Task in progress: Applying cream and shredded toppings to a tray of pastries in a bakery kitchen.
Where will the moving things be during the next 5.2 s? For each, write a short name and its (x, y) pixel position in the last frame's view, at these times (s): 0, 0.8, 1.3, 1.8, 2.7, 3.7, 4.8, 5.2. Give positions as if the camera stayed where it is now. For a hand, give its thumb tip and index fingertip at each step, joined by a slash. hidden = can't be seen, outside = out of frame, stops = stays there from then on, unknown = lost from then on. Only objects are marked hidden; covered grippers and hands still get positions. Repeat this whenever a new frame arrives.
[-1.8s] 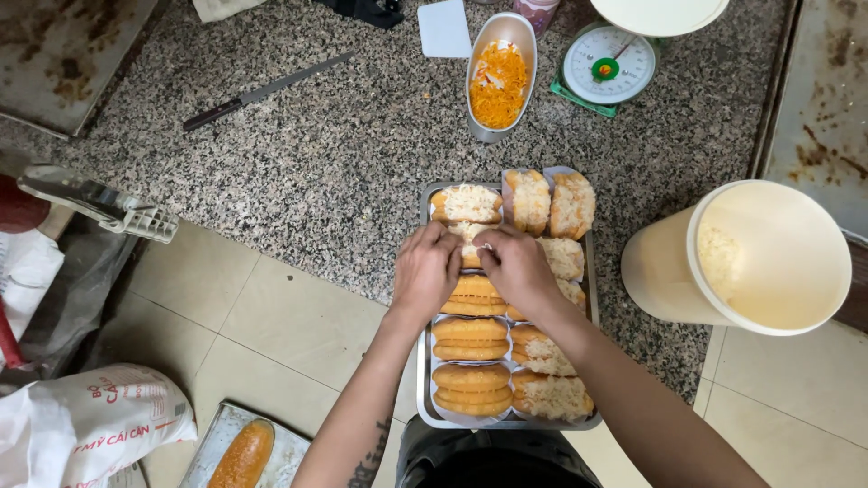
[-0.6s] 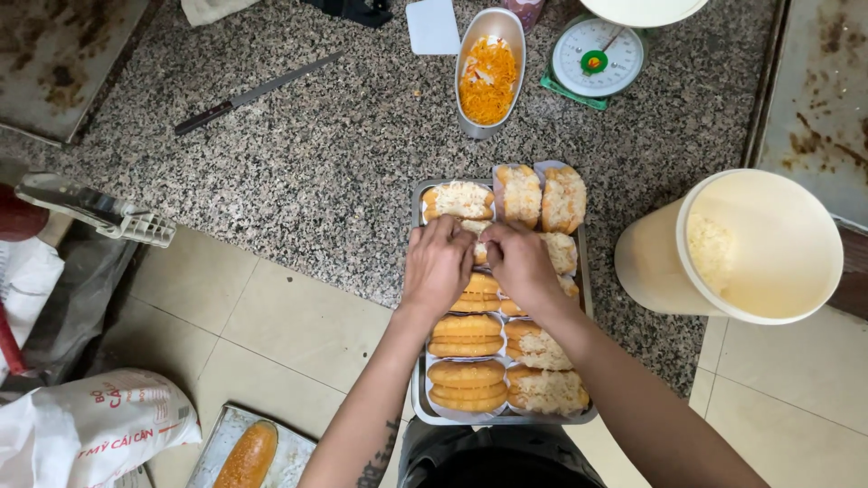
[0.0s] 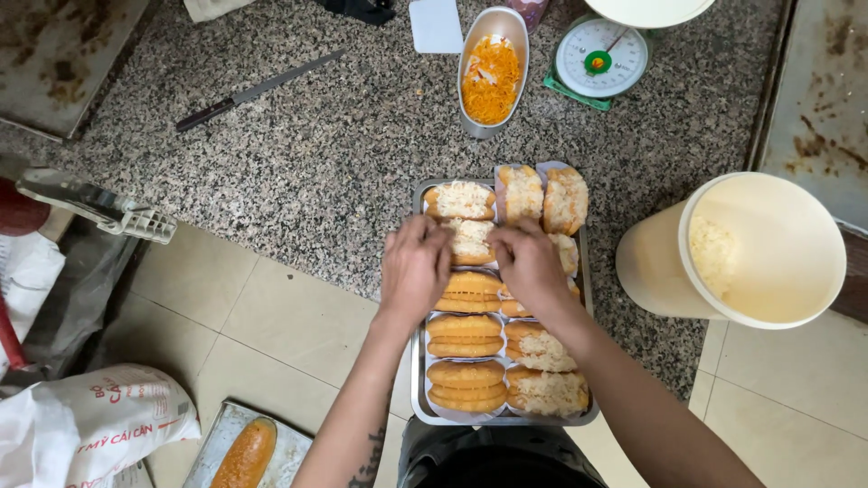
clump of shredded cheese: hidden hidden hidden hidden hidden (726, 212) (521, 243) (468, 249)
left hand: (444, 243)/(453, 241) (439, 261)/(449, 250) (450, 261)/(460, 251) (452, 254)/(463, 241) (477, 265)/(482, 240) (551, 277)/(552, 247) (500, 261)/(503, 230) (447, 251)/(448, 227)
right hand: (494, 247)/(489, 242) (487, 241)/(497, 237) (490, 233)/(503, 231) (491, 241)/(499, 241) (767, 200)/(772, 204) (714, 222)/(706, 211) (527, 241)/(516, 222) (471, 252)/(466, 229)

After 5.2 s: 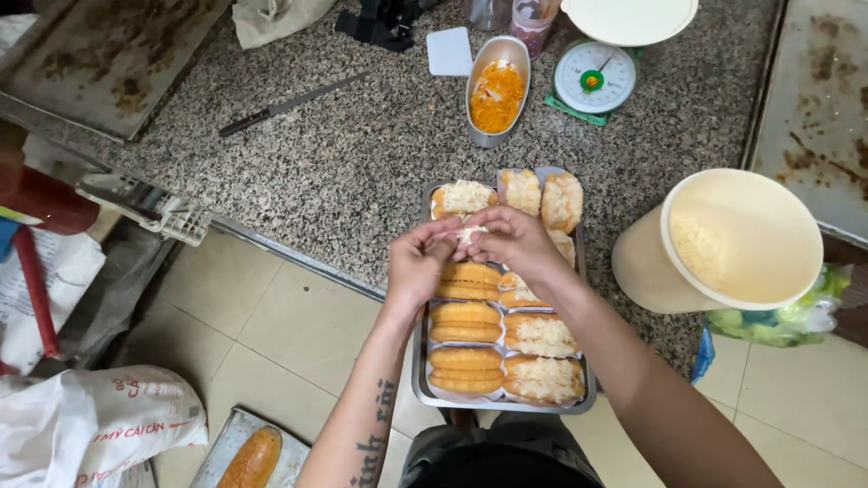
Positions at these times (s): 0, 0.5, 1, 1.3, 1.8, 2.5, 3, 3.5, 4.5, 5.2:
clump of shredded cheese: (469, 236) (460, 259) (463, 277) (461, 277) (468, 280) (471, 281) hidden hidden hidden hidden
left hand: (451, 240)/(453, 219) (451, 269)/(458, 257) (446, 281)/(453, 277) (431, 286)/(449, 278) (445, 286)/(456, 284) (448, 282)/(461, 276) (480, 285)/(491, 277) (522, 272)/(533, 258) (544, 268)/(553, 255) (519, 252)/(533, 242)
right hand: (472, 240)/(469, 221) (462, 270)/(464, 255) (473, 283)/(469, 272) (477, 280)/(469, 272) (486, 283)/(482, 281) (503, 274)/(500, 271) (670, 208)/(666, 198) (677, 245)/(669, 229) (728, 215)/(712, 196) (737, 217)/(726, 208)

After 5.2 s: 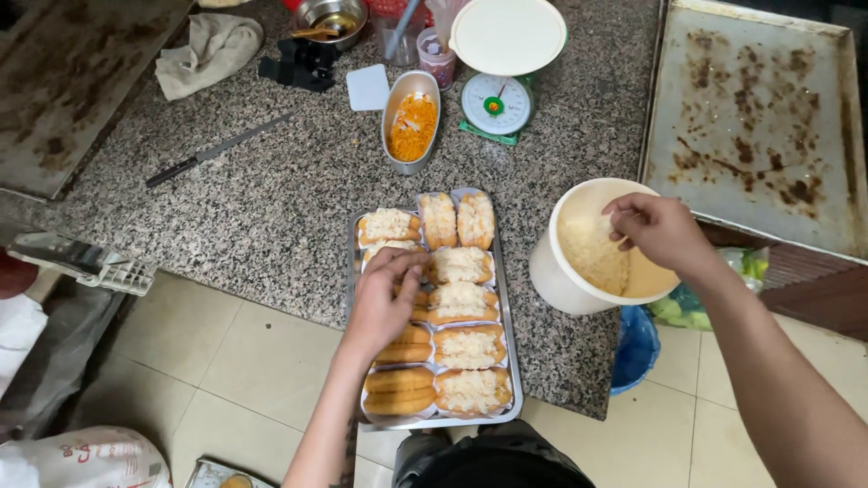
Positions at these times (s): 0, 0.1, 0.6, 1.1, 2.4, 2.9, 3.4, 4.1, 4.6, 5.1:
clump of shredded cheese: (606, 221) (598, 214) (409, 249) (378, 266) (387, 296) (392, 296) (398, 295) (389, 297) stops
left hand: (416, 275)/(429, 263) (413, 273)/(426, 260) (397, 279)/(399, 245) (368, 277)/(370, 263) (364, 300)/(362, 299) (371, 294)/(370, 295) (382, 295)/(380, 296) (348, 301)/(354, 297) (369, 317)/(379, 302) (364, 319)/(376, 302)
right hand: (620, 221)/(612, 214) (610, 212)/(601, 206) (412, 244)/(406, 234) (374, 283)/(376, 256) (394, 298)/(392, 289) (398, 297)/(395, 291) (402, 293)/(399, 286) (402, 290)/(407, 282) stops

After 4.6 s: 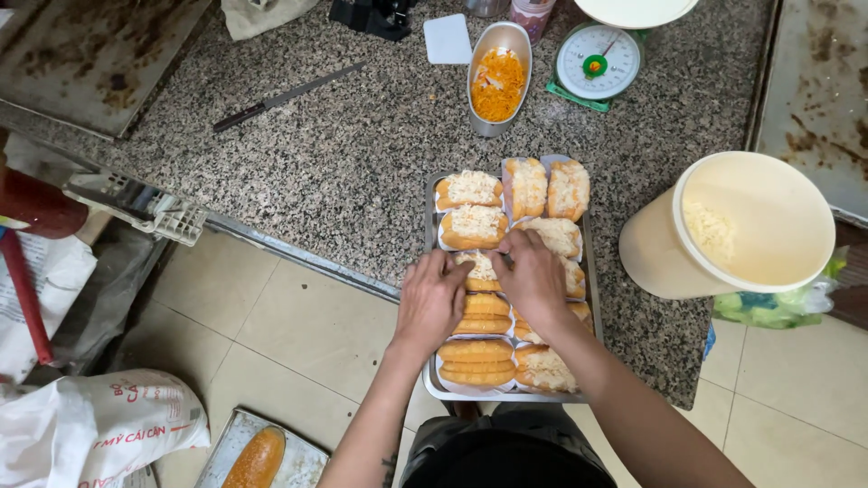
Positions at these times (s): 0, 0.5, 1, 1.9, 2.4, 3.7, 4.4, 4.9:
clump of shredded cheese: hidden hidden hidden hidden (693, 195) (454, 264) (461, 268) (468, 271)
left hand: (461, 285)/(471, 271) (455, 287)/(466, 270) (465, 287)/(471, 274) (544, 269)/(546, 258) (560, 261)/(561, 248) (448, 274)/(457, 262) (449, 280)/(454, 274) (462, 280)/(465, 278)
right hand: (493, 258)/(504, 251) (490, 260)/(501, 251) (598, 213)/(606, 207) (663, 229)/(657, 225) (707, 196)/(694, 187) (462, 271)/(459, 252) (475, 285)/(471, 275) (479, 284)/(473, 276)

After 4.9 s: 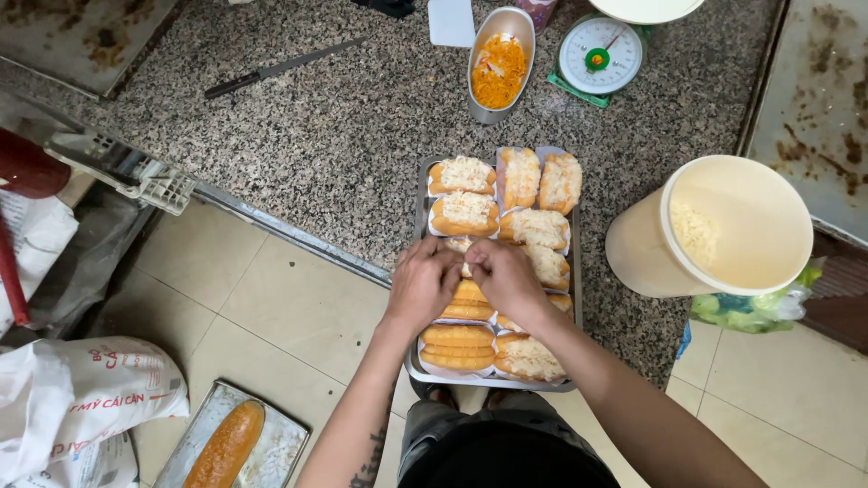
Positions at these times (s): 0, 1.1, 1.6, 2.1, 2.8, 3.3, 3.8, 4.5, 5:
clump of shredded cheese: hidden hidden hidden hidden (712, 185) (474, 202) (437, 227) (454, 253) (449, 256)
left hand: (458, 270)/(461, 267) (466, 278)/(466, 279) (467, 281)/(471, 272) (533, 255)/(538, 249) (523, 245)/(532, 232) (481, 228)/(470, 164) (439, 236)/(445, 228) (433, 256)/(442, 249) (431, 261)/(437, 255)
right hand: (474, 274)/(469, 266) (496, 258)/(493, 248) (691, 183)/(693, 174) (660, 249)/(656, 228) (726, 190)/(720, 176) (492, 191)/(486, 181) (446, 232)/(445, 228) (473, 249)/(470, 248) (462, 259)/(461, 265)

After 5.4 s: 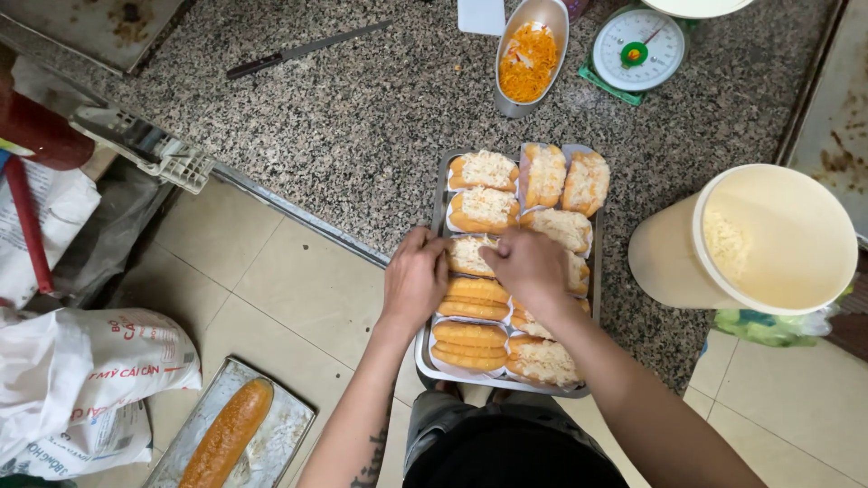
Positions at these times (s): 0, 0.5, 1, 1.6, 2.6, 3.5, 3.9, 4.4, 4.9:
metal tray of pastries: (511, 264) (511, 264) (511, 264) (496, 270) (524, 244) stops
clump of shredded cheese: hidden hidden hidden hidden hidden hidden (745, 219) (804, 215) (652, 214)
left hand: (443, 259)/(451, 253) (441, 267)/(451, 255) (444, 272)/(455, 259) (408, 294)/(415, 299) (421, 245)/(416, 233) (528, 271)/(527, 257) (529, 265)/(532, 253) (508, 253)/(510, 239) (500, 244)/(509, 225)
right hand: (484, 256)/(501, 263) (499, 255)/(514, 258) (506, 242)/(519, 246) (631, 196)/(632, 193) (697, 234)/(682, 216) (736, 220)/(721, 198) (762, 224)/(746, 218) (817, 219)/(801, 211) (674, 218)/(667, 195)

